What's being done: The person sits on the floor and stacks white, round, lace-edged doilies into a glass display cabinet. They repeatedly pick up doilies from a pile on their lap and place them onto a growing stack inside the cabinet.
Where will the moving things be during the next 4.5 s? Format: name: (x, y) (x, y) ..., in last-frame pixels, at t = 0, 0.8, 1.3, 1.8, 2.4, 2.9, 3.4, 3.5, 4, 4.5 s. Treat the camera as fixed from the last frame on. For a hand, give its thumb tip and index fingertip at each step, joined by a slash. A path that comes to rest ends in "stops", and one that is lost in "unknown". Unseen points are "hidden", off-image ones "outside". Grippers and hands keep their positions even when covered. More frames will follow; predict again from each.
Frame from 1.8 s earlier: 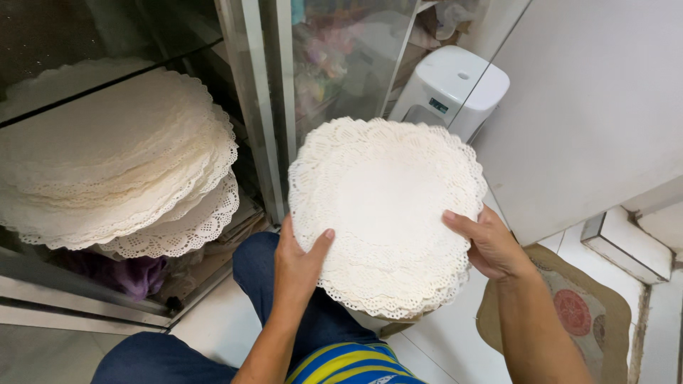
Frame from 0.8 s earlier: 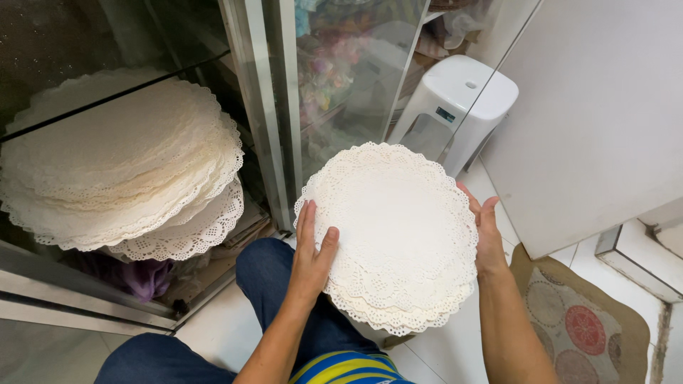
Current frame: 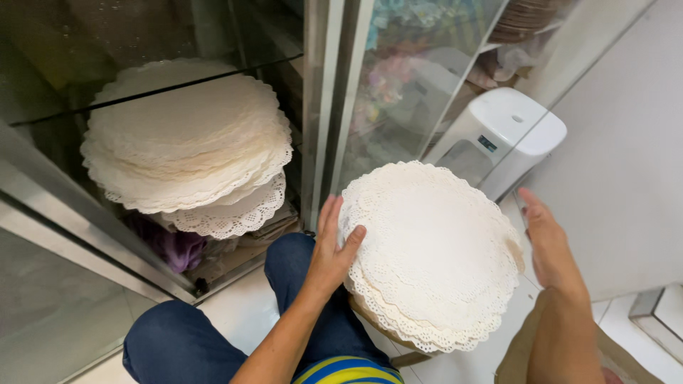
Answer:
bunch of white lace doilies: (190, 121) (190, 121) (190, 121) (190, 121) (191, 115) (188, 115) (203, 140) (204, 138) (204, 136) (208, 134)
left hand: (360, 230)/(341, 199) (187, 163)/(173, 156) (193, 159)/(173, 149) (193, 163)/(184, 152) (198, 165)/(189, 158) (148, 157)/(137, 160) (165, 175)/(123, 188) (169, 178)/(127, 188) (160, 179)/(118, 192) (168, 178)/(138, 187)
right hand: (536, 205)/(521, 192) (244, 132)/(238, 137) (237, 135)/(239, 134) (229, 134)/(235, 141) (219, 125)/(240, 123) (230, 126)/(248, 120) (248, 149)/(273, 133) (256, 134)/(283, 129) (277, 108)/(301, 114) (283, 133)/(294, 131)

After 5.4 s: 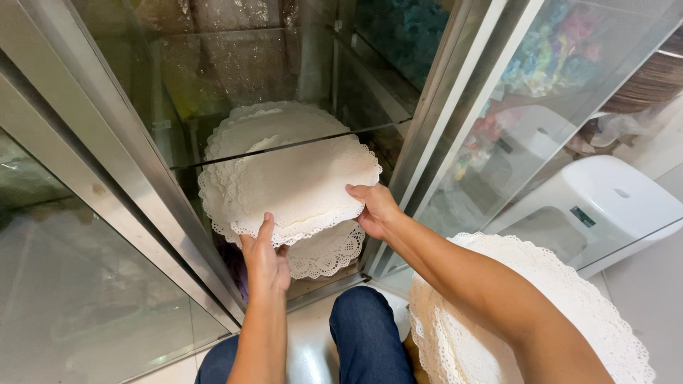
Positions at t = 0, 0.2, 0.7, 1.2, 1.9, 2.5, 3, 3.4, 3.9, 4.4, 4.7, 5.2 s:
bunch of white lace doilies: (302, 186) (298, 187) (293, 195) (313, 207) (504, 280) (562, 351) (548, 343) (551, 336) stops
left hand: (269, 216)/(251, 220) (269, 214)/(261, 217) (279, 244)/(262, 240) (297, 248)/(277, 233) (428, 305)/(410, 276) (473, 333)/(437, 271) (487, 339)/(460, 293) (474, 341)/(451, 301) (474, 333)/(456, 295) (468, 328)/(452, 290) (389, 268)/(367, 245) (293, 224)/(275, 208)
right hand: (346, 186)/(352, 181) (340, 193)/(346, 187) (335, 205)/(345, 194) (360, 206)/(366, 189) (580, 301)/(604, 257) (614, 378)/(655, 344) (533, 356)/(532, 320) (510, 357)/(515, 322) (526, 359)/(523, 315) (521, 371)/(502, 314) (484, 310)/(472, 268) (342, 179)/(334, 179)

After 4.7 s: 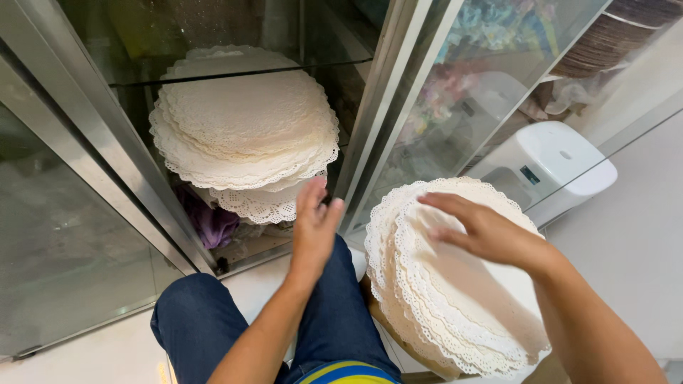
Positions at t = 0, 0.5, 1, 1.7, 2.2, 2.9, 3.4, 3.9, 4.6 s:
bunch of white lace doilies: (245, 112) (245, 112) (245, 112) (245, 101) (259, 125) (248, 133) (248, 142) (252, 135) (263, 133)
left hand: (343, 200)/(324, 182) (252, 163)/(234, 148) (251, 164)/(237, 152) (216, 146)/(215, 153) (230, 161)/(197, 172) (231, 158)/(212, 154) (224, 179)/(207, 172) (234, 163)/(220, 159) (221, 154)/(241, 162)
right hand: (425, 233)/(419, 201) (303, 123)/(296, 125) (291, 123)/(288, 131) (284, 119)/(283, 127) (286, 148)/(285, 156) (304, 110)/(299, 131) (340, 94)/(323, 108) (322, 105)/(311, 120) (310, 127)/(310, 128)

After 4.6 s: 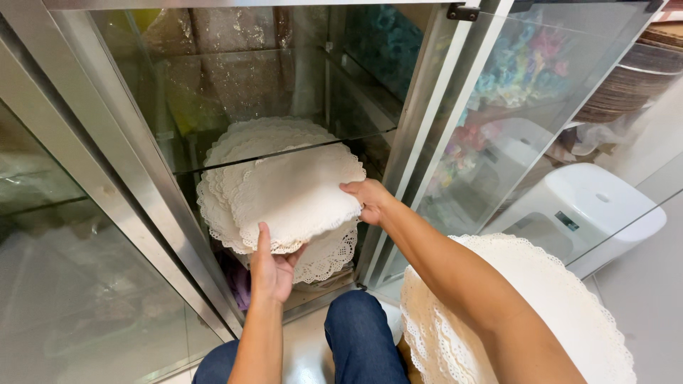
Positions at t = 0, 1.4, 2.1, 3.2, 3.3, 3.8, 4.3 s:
bunch of white lace doilies: (297, 196) (481, 270) (521, 325) (510, 325) (511, 326) (501, 328) (514, 306)
left hand: (261, 221)/(278, 225) (424, 297)/(421, 279) (466, 327)/(438, 277) (461, 319)/(429, 270) (463, 319)/(429, 262) (508, 382)/(504, 336) outside/(506, 333)
right hand: (340, 188)/(339, 187) (569, 283)/(561, 243) (626, 348)/(624, 333) (613, 333)/(604, 319) (617, 333)/(607, 321) (579, 340)/(590, 318) (599, 341)/(623, 313)

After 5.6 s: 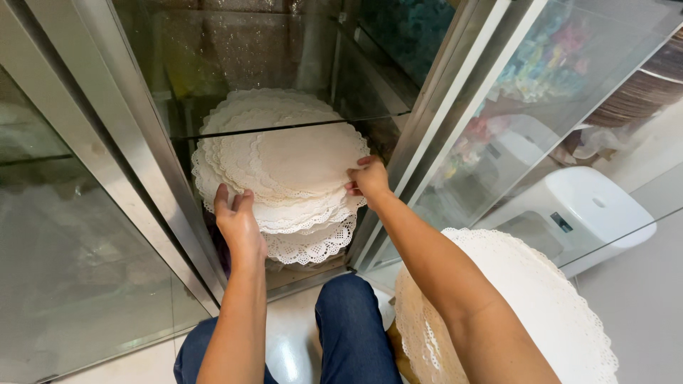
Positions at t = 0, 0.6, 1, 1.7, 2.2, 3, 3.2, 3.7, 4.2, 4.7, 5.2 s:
bunch of small white lace doilies: (293, 158) (286, 159) (280, 160) (281, 160) (279, 149) (284, 148) (284, 163) (290, 180) (289, 179) (355, 205) (479, 267)
left hand: (250, 194)/(223, 188) (255, 190)/(233, 183) (257, 195)/(230, 183) (269, 198)/(233, 184) (272, 184)/(232, 183) (250, 184)/(243, 188) (240, 177)/(230, 195) (266, 202)/(241, 188) (280, 200)/(254, 191) (339, 226)/(314, 206) (444, 280)/(423, 253)
right hand: (349, 170)/(358, 165) (340, 163)/(336, 151) (319, 166)/(319, 163) (311, 175)/(331, 168) (311, 162)/(331, 166) (311, 171)/(316, 160) (315, 183)/(318, 170) (361, 151)/(358, 160) (333, 159)/(339, 163) (403, 197)/(403, 180) (561, 286)/(556, 258)

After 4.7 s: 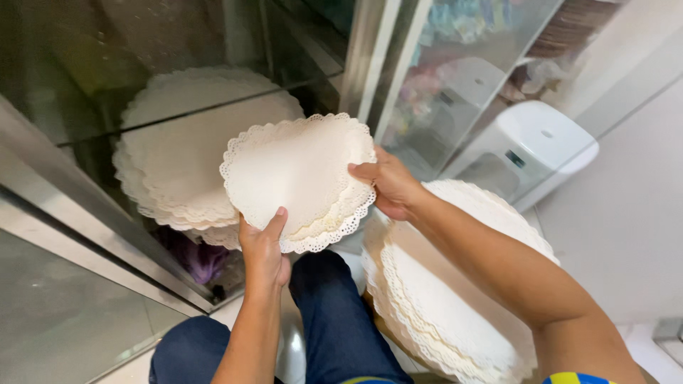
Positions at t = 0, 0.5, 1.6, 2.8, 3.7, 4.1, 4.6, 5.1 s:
bunch of small white lace doilies: (300, 181) (427, 221) (469, 258) (476, 250) stops
bunch of white lace doilies: (192, 160) (192, 160) (192, 160) (192, 160) (215, 160) (211, 151) (208, 144) (210, 151)
left hand: (284, 206)/(255, 190) (393, 241)/(371, 218) (417, 267)/(398, 231) (237, 226)/(212, 212) (225, 216)/(214, 200) (222, 211)/(203, 193) (194, 200)/(162, 205) (194, 207)/(155, 201)
right hand: (343, 165)/(344, 146) (501, 226)/(495, 199) (516, 282)/(545, 251) (279, 156)/(283, 158) (246, 157)/(266, 128) (249, 150)/(258, 132) (253, 147)/(260, 131) (256, 141)/(265, 138)

